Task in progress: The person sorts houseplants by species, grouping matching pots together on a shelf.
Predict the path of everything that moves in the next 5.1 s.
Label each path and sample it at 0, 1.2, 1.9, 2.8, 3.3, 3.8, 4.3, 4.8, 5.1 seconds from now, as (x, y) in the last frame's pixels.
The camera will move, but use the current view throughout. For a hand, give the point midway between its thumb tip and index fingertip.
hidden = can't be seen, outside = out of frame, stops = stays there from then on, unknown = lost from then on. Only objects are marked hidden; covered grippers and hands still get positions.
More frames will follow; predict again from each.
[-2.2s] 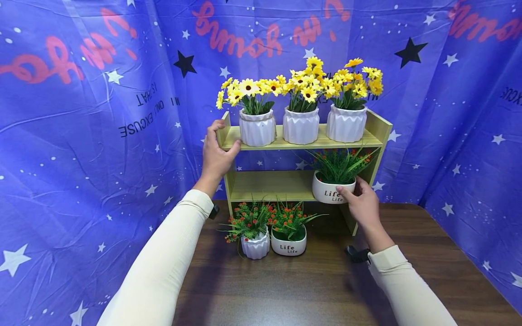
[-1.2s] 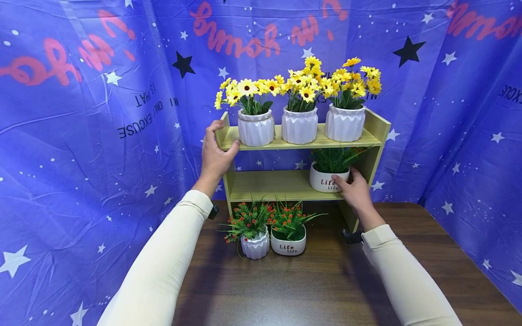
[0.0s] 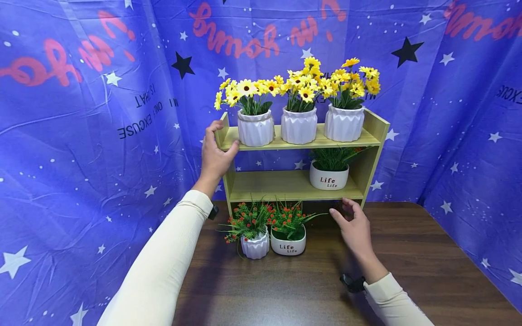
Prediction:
white oval Life pot with red-flowered grass: (288, 240) (288, 240) (287, 240) (298, 237) (303, 231) (302, 211) (293, 191) (290, 185) (288, 182)
right hand: (338, 205) (299, 236) (297, 234) (308, 234) (313, 226) (314, 206) (303, 185) (300, 181) (298, 176)

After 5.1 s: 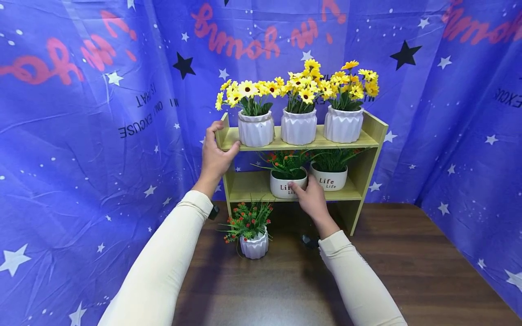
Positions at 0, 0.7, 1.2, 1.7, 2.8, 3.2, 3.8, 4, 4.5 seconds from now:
right hand: (297, 176) (296, 172) (298, 176) (291, 210) (260, 239) (257, 238) stops

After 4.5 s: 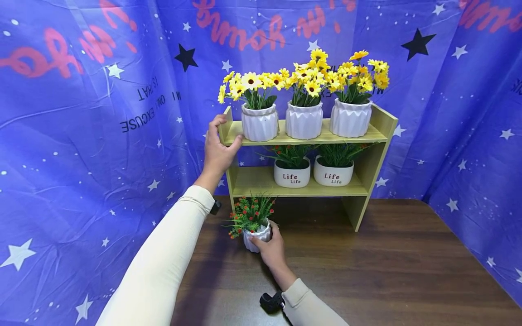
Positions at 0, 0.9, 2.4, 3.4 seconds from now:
white ribbed pot with red-flowered grass: (256, 235) (257, 236) (256, 193) (252, 176)
right hand: (258, 230) (260, 231) (260, 187) (255, 170)

